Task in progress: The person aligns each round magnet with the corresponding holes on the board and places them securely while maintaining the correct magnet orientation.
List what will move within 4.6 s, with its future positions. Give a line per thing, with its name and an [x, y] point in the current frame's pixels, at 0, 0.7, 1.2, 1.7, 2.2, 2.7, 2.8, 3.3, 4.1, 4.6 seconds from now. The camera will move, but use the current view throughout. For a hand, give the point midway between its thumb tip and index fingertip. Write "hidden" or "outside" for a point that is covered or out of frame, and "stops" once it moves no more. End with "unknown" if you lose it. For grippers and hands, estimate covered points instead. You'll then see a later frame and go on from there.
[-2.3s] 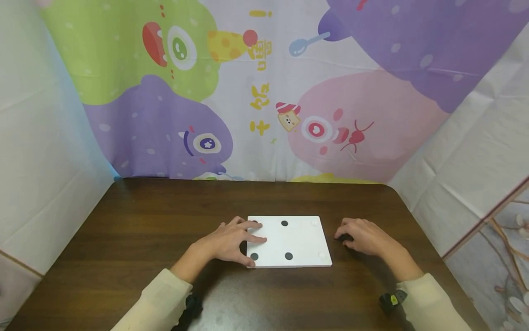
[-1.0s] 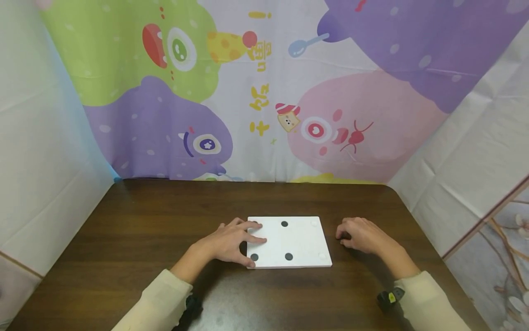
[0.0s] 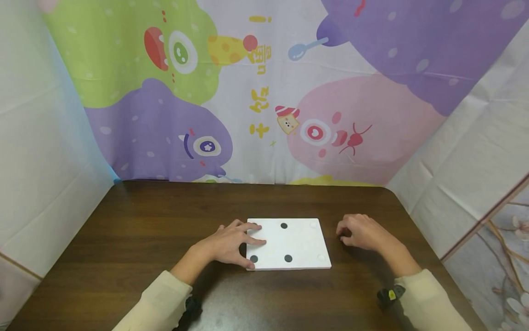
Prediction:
round black magnet: [341, 235] [336, 231] [331, 228] [326, 226] [319, 223] [315, 224] stops
right hand: [335, 235] [330, 230] [325, 228] [320, 225] [313, 222] [309, 223] stops

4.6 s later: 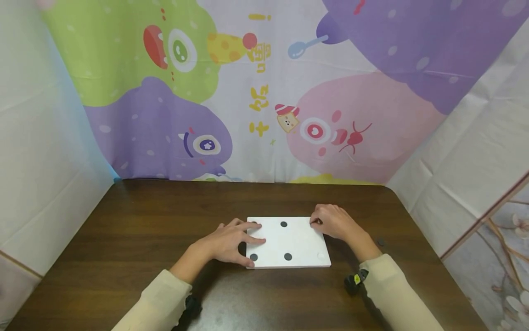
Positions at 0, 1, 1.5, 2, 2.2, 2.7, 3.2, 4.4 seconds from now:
right hand: [307, 222] [309, 218] [316, 214] [323, 211] [326, 210] [335, 208] [342, 209] [358, 220]

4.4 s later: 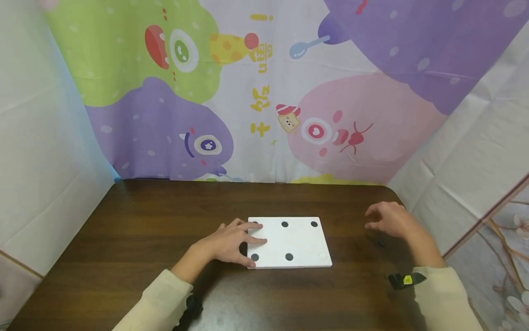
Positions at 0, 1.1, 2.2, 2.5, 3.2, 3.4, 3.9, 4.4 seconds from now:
round black magnet: [382, 244] [382, 244] [381, 244] [381, 244] [378, 239] [375, 237] [365, 235] [357, 235]
right hand: [359, 220] [368, 235] [372, 239] [373, 240] [371, 236] [369, 234] [359, 233] [350, 234]

